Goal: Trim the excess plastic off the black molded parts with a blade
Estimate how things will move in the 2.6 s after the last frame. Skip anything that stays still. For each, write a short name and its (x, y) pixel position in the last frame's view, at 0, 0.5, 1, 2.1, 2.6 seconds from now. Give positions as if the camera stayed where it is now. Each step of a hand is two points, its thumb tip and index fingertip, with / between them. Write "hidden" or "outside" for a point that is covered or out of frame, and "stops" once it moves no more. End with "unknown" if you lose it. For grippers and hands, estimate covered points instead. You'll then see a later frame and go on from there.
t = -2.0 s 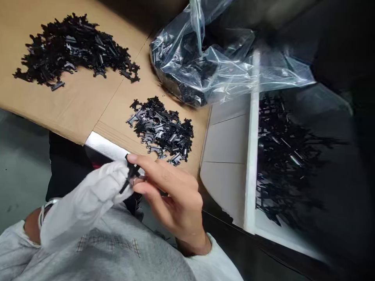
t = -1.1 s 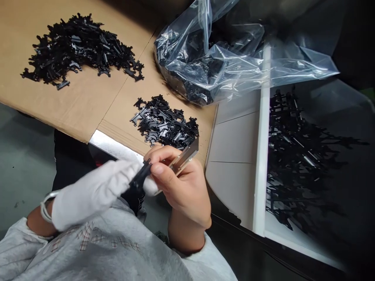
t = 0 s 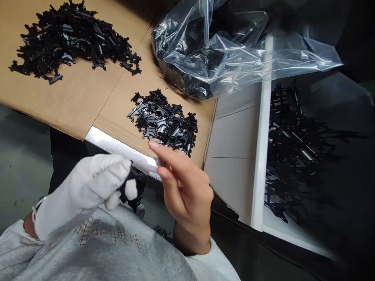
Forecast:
small utility knife: (159, 164) (141, 194) (181, 180) (196, 183) (170, 164)
black molded plastic part: (127, 178) (136, 162) hidden hidden hidden
left hand: (136, 161)/(129, 188) (138, 158)/(134, 166) (152, 129)/(147, 142) (96, 72)/(94, 79) (134, 156)/(139, 160)
right hand: (148, 170)/(137, 145) (133, 200)/(123, 177) (172, 178)/(166, 162) (189, 183)/(180, 173) (141, 157)/(139, 153)

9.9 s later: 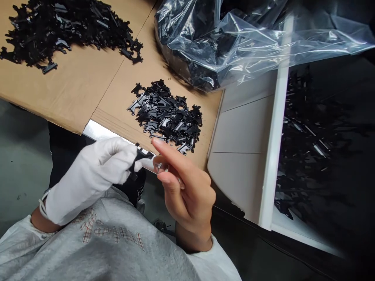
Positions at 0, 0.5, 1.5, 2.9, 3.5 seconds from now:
small utility knife: (161, 167) (156, 170) (150, 183) (179, 181) (183, 147)
black molded plastic part: (141, 157) (141, 162) hidden (151, 156) (163, 135)
left hand: (134, 148)/(131, 167) (138, 153)/(136, 175) unknown
right hand: (158, 174)/(150, 139) (144, 175)/(137, 149) (136, 188)/(135, 165) (143, 195)/(157, 151) (156, 140)/(161, 127)

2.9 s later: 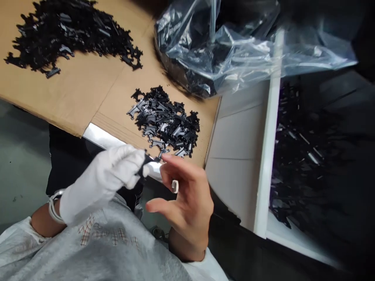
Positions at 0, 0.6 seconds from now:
small utility knife: (175, 186) (180, 152)
black molded plastic part: (149, 160) (161, 140)
left hand: (152, 155)/(141, 176) (137, 132)/(141, 138)
right hand: (139, 198)/(154, 156) (154, 145)/(159, 132)

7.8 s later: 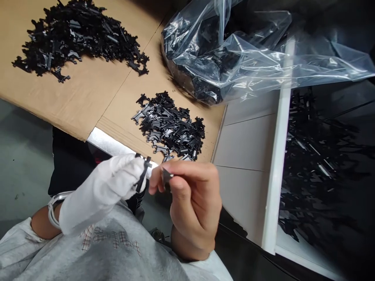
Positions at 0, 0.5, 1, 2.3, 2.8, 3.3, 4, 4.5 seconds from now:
small utility knife: (167, 179) hidden hidden (177, 164) (177, 164) (159, 179) (151, 184) (176, 181)
black molded plastic part: (142, 173) (145, 184) (146, 180) (149, 179) (146, 163) (139, 153) (143, 162) (149, 162)
left hand: (150, 160)/(142, 186) (147, 170)/(137, 191) (149, 168)/(136, 193) unknown
right hand: (165, 180)/(163, 173) (125, 204)/(141, 185) (130, 172)/(155, 199) (144, 172)/(166, 155) (139, 163)/(152, 159) (149, 185)/(146, 143) (140, 190)/(139, 169) (162, 186)/(175, 156)

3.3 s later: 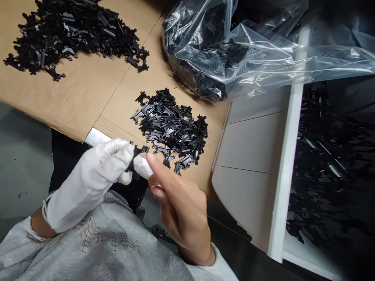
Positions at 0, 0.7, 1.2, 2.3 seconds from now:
small utility knife: (158, 186) (150, 192) (176, 188) (188, 174)
black molded plastic part: (137, 156) (142, 166) (148, 165) hidden
black molded plastic part: (56, 74) (56, 74) (56, 74) (67, 91)
left hand: (135, 147)/(130, 169) (151, 155)/(136, 173) (151, 154)/(141, 177) (57, 89)/(60, 95)
right hand: (148, 190)/(143, 148) (138, 196)/(136, 177) (162, 192)/(175, 162) (183, 177)/(174, 165)

